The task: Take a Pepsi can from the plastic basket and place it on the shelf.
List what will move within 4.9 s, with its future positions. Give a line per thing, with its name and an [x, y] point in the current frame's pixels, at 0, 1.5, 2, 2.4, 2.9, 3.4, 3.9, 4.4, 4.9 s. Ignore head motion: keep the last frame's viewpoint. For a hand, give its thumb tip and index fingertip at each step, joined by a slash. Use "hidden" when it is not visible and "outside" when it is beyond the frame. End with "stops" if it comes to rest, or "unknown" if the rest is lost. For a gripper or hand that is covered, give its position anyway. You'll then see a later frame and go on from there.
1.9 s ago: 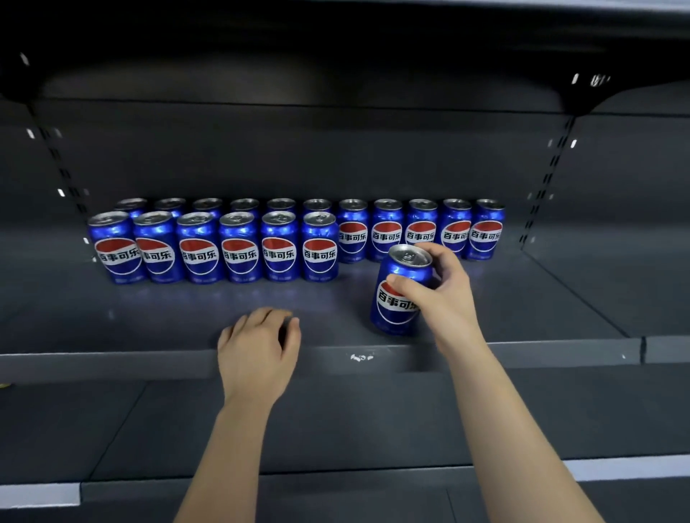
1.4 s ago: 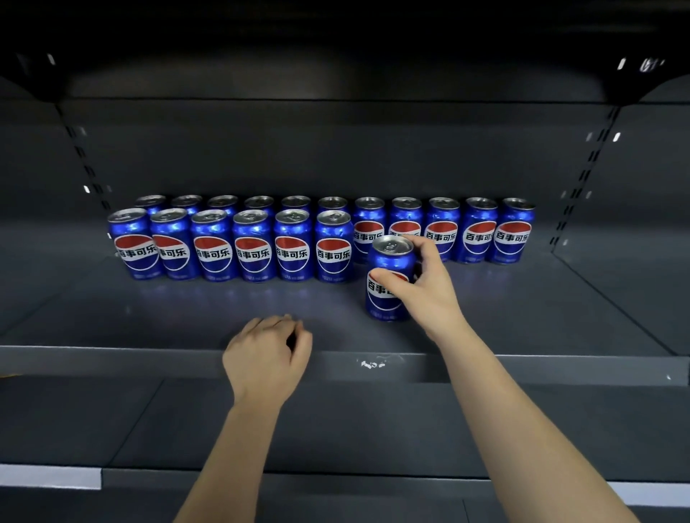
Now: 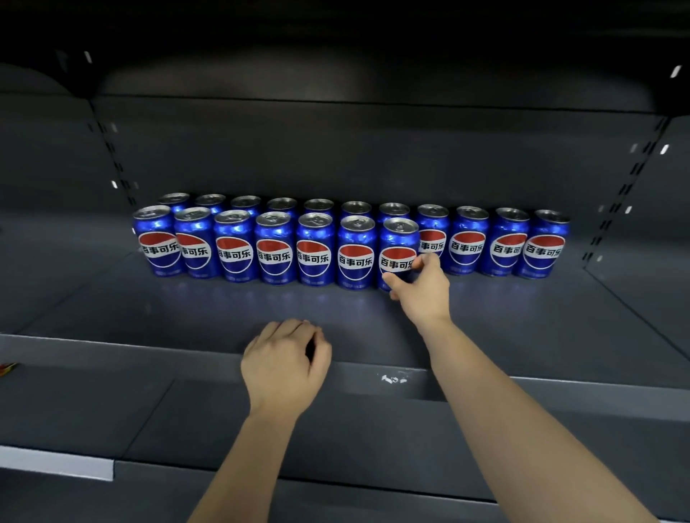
left hand: [317, 335]/[317, 345] outside outside outside outside outside outside outside outside
right hand: [388, 276]/[412, 271] outside outside outside outside outside outside outside outside

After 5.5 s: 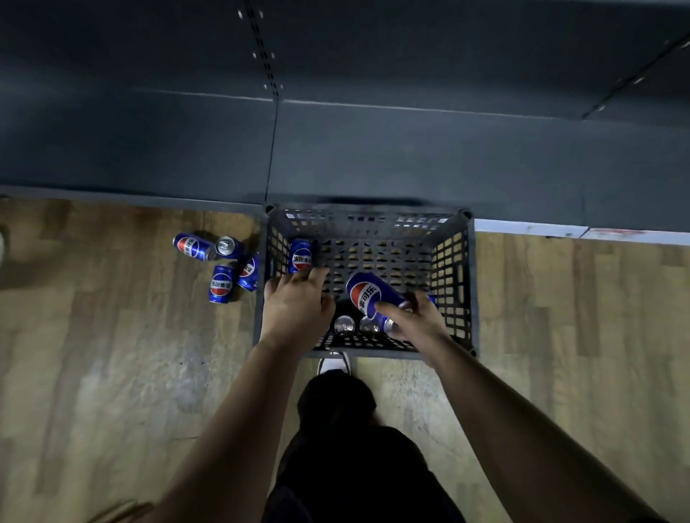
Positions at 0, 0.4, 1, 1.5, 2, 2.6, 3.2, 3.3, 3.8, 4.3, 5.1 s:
blue Pepsi can: [376, 301] [449, 265] hidden hidden hidden hidden hidden hidden hidden hidden hidden
left hand: [327, 290]/[322, 264] [362, 227]/[356, 177] unknown
right hand: [376, 304]/[394, 299] [451, 275]/[463, 276] unknown

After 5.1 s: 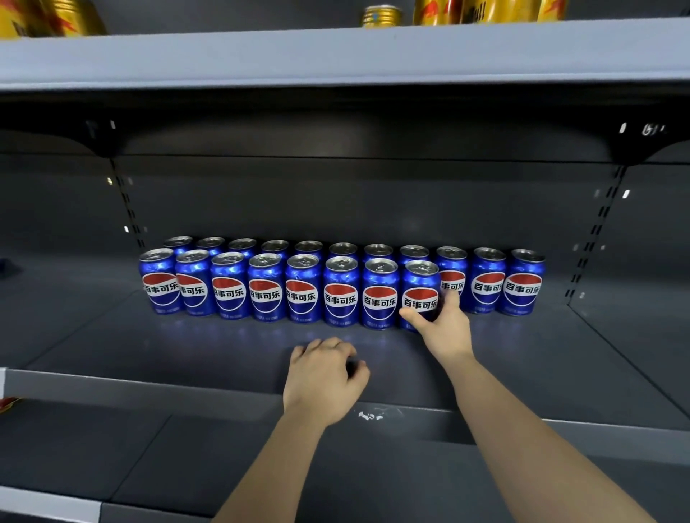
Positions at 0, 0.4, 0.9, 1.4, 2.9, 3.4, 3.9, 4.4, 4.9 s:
left hand: [363, 357]/[357, 349] [346, 367]/[349, 356] [228, 427]/[244, 406] outside outside outside outside outside outside
right hand: [403, 311]/[435, 291] [414, 339]/[444, 312] [319, 393]/[350, 356] outside outside outside outside outside outside

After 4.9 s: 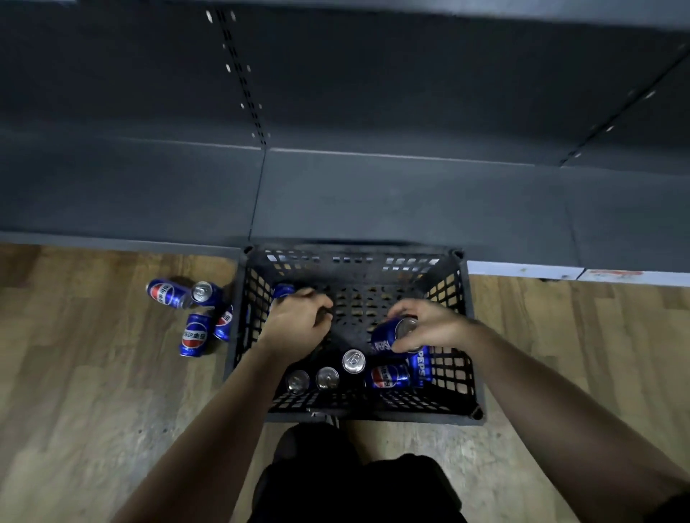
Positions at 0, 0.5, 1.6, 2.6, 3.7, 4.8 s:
blue Pepsi can: [395, 334] outside hidden hidden hidden hidden
left hand: [328, 312]/[330, 302] [393, 98]/[396, 97] unknown
right hand: [392, 351]/[386, 321] [586, 146]/[536, 98] unknown

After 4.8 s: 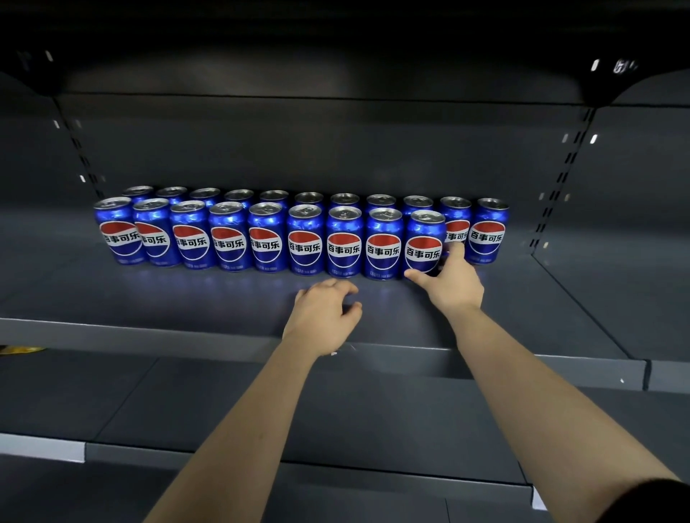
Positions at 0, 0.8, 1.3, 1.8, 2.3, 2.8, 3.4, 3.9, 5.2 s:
left hand: [357, 300]/[355, 285] [355, 301]/[354, 289] [310, 333]/[317, 317] [166, 460]/[189, 435] outside outside outside outside outside
right hand: [407, 273]/[444, 251] [408, 277]/[442, 264] [375, 290]/[392, 279] [249, 445]/[277, 410] outside outside outside outside outside

